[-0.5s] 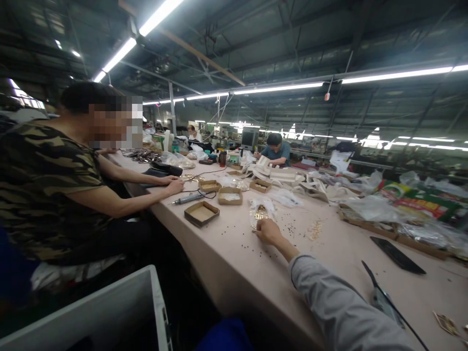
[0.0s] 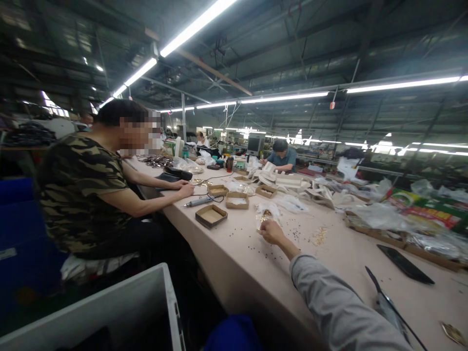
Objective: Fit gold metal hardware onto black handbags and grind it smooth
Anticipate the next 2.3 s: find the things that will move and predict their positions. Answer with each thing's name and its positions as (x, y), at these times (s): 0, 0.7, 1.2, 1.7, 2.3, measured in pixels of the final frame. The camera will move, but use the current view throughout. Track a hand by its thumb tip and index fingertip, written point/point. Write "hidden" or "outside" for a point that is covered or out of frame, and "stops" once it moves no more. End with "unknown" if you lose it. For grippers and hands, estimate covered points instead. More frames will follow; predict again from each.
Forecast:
small gold metal fitting: (260, 227) outside outside outside outside
right hand: (260, 231)/(261, 232) outside outside outside outside

